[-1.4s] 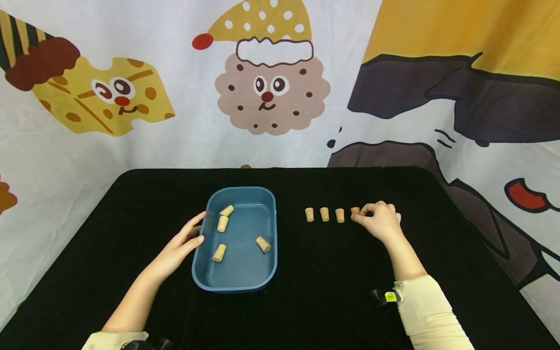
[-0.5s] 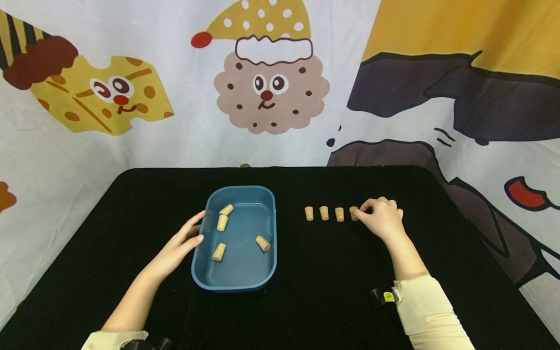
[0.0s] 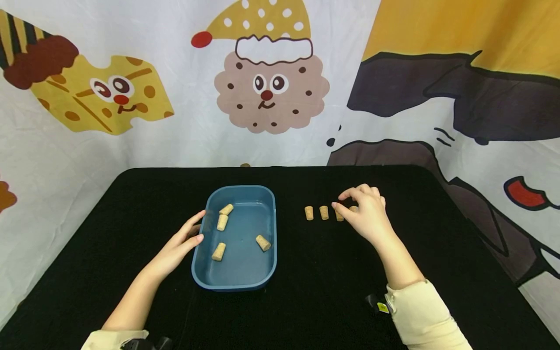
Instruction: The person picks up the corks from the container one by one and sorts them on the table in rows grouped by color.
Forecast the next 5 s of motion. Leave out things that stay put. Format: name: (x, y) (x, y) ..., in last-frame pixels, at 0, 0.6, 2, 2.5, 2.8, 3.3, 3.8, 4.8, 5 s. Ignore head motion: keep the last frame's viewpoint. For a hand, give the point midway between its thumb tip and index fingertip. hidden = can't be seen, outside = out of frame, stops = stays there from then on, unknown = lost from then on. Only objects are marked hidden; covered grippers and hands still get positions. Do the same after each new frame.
light beige cork: (219, 251) (219, 251) (219, 251) (219, 251) (220, 253) (221, 251) (224, 241) (270, 222) (279, 221)
right hand: (338, 203) (275, 218) (222, 247) (222, 250) (223, 252) (225, 250) (231, 241) (275, 231) (284, 229)

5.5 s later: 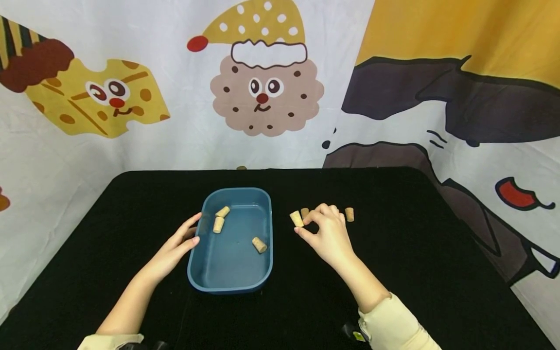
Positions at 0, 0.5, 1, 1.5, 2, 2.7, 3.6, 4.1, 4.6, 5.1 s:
light beige cork: (297, 220) (306, 224) (308, 229) (308, 233) (307, 232) hidden hidden hidden hidden hidden
right hand: (300, 229) (309, 234) (311, 240) (310, 244) (309, 241) (283, 230) (255, 229) (254, 239) (256, 242) (256, 245)

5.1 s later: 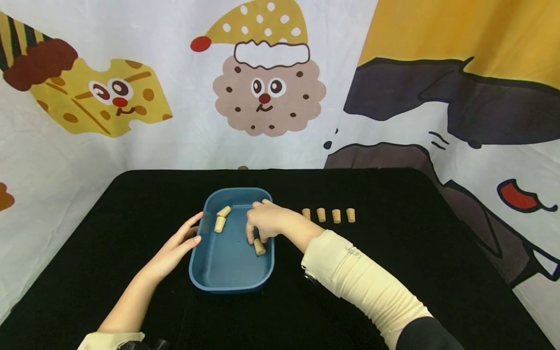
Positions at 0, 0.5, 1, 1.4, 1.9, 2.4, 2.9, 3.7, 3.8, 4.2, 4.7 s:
light beige cork: (259, 247) (257, 248) (250, 241) (247, 232) (263, 221) (292, 212) (315, 218) (322, 227) (322, 229) (323, 232) (324, 234)
right hand: (258, 245) (258, 246) (252, 240) (252, 231) (270, 222) (297, 220) (319, 226) (326, 236) (326, 238) (327, 242) (327, 244)

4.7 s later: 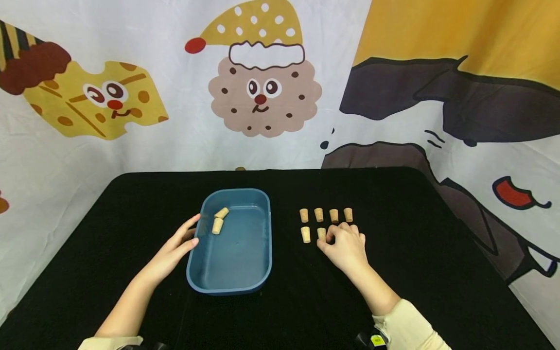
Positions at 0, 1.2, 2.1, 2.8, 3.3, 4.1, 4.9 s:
right hand: (324, 244) (288, 228) (226, 229) (218, 226) (216, 229) (216, 228) (221, 224)

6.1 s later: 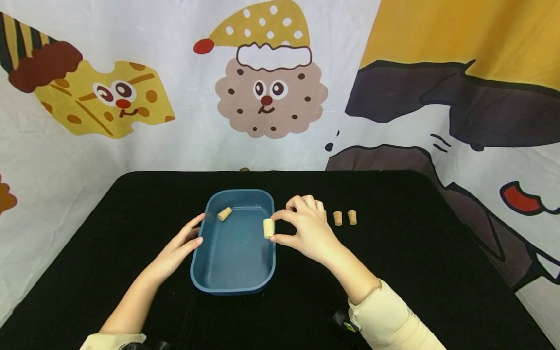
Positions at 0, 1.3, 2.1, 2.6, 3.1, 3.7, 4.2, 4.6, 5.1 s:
light beige cork: (269, 228) (331, 230) (341, 234) stops
right hand: (272, 231) (337, 233) (347, 236) (347, 238) (344, 231) (300, 224) (258, 219) (242, 217) (231, 216)

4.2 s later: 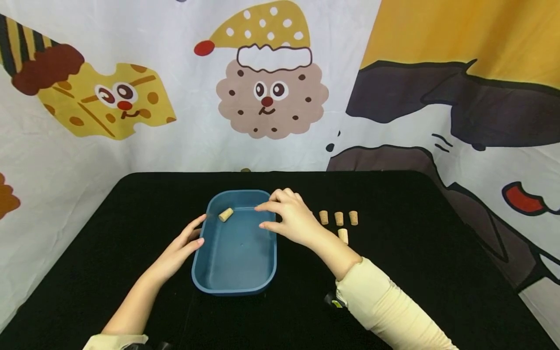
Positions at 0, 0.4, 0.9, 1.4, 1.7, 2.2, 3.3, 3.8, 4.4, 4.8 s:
light beige cork: (226, 215) (226, 215) (226, 215) (226, 215) (225, 214) (227, 216) (229, 221) (225, 214) (235, 204) (259, 203)
right hand: (258, 220) (243, 217) (232, 217) (228, 216) (229, 217) (230, 218) (233, 222) (230, 219) (240, 210) (263, 210)

